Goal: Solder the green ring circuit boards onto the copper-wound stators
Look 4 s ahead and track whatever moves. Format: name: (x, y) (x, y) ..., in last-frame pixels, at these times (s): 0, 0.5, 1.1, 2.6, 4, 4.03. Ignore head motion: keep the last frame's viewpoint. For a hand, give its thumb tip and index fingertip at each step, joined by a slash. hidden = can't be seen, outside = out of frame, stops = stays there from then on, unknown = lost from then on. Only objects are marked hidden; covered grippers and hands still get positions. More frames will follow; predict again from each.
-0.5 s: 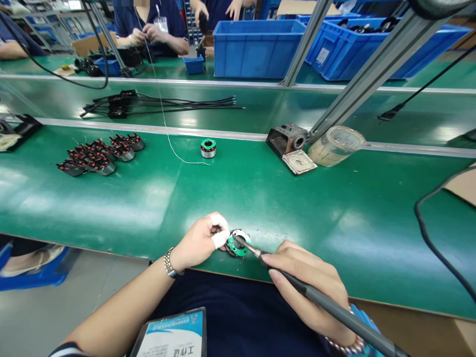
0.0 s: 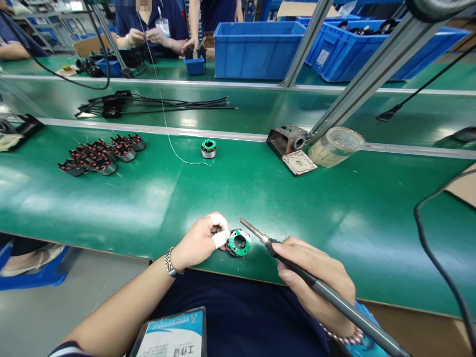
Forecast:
soldering iron: (309, 279) (313, 269) (314, 288) (309, 290) (269, 255) (269, 255)
solder wire: (167, 131) (165, 127) (187, 135) (158, 131) stops
left hand: (232, 233)/(226, 235) (204, 173)/(208, 162) (223, 229)/(226, 234) (230, 234)/(227, 236) stops
right hand: (278, 263)/(269, 247) (283, 250)/(273, 234) (285, 267)/(272, 260) (277, 267)/(265, 260) (247, 248)/(239, 233) (247, 248)/(239, 233)

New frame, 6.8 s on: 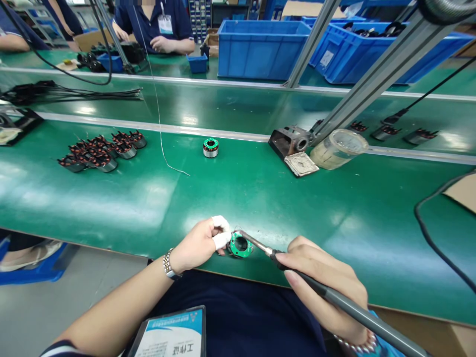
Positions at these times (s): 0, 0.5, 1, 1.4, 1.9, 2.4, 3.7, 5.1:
soldering iron: (320, 289) (269, 255) (260, 256) (260, 257) (260, 255) (257, 252) (306, 289) (369, 185)
left hand: (233, 235)/(228, 238) (233, 234)/(230, 237) (218, 247)/(219, 249) (231, 239)/(229, 241) (233, 234)/(230, 234) (237, 239)/(232, 241) (230, 234)/(227, 235) (232, 232)/(225, 235)
right hand: (289, 268)/(277, 261) (248, 252)/(239, 237) (243, 250)/(240, 235) (240, 248)/(241, 234) (238, 248)/(239, 232) (241, 237)/(233, 235) (276, 269)/(261, 262) (351, 161)/(352, 152)

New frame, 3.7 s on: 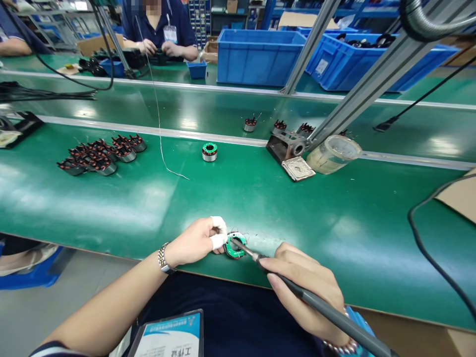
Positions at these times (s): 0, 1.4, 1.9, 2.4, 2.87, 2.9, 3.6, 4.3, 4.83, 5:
soldering iron: (301, 293) (363, 190) (263, 248) (270, 226) (270, 230) stops
stator with green ring board: (236, 245) (236, 246) (237, 245) (254, 220) (251, 217) (251, 218) (250, 218) (254, 224) (252, 225) (247, 225)
left hand: (228, 237)/(225, 239) (230, 236)/(224, 239) (210, 211)/(212, 204) (237, 217)/(240, 213) (236, 221)/(242, 222) (236, 220)/(243, 220) (238, 236)/(246, 214) (240, 218)/(243, 218) (235, 237)/(247, 219) (231, 237)/(239, 223)
right hand: (273, 273)/(258, 266) (345, 166)/(347, 158) (237, 262)/(243, 226) (254, 228)/(255, 206) (252, 226)/(252, 211) (252, 226)/(252, 210) (252, 225)/(251, 211) (251, 233)/(254, 212) stops

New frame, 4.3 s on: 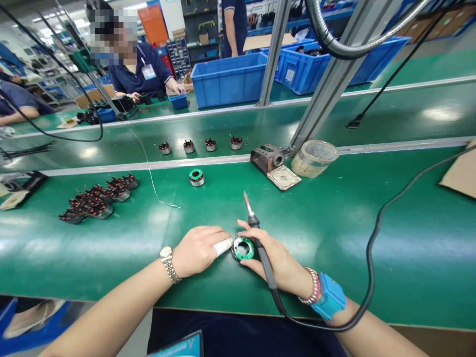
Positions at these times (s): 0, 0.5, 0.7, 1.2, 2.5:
soldering iron: (263, 255) (263, 256) (261, 255) (263, 261) (343, 190)
stator with green ring board: (242, 249) (242, 249) (237, 250) (240, 254) (202, 175)
left hand: (228, 245)/(233, 242) (230, 263)/(238, 242) (226, 264)/(232, 248) (219, 252)/(231, 250) (207, 181)/(208, 161)
right hand: (244, 257)/(242, 236) (242, 257)/(239, 235) (244, 259)/(239, 236) (242, 264)/(239, 241) (323, 180)/(323, 175)

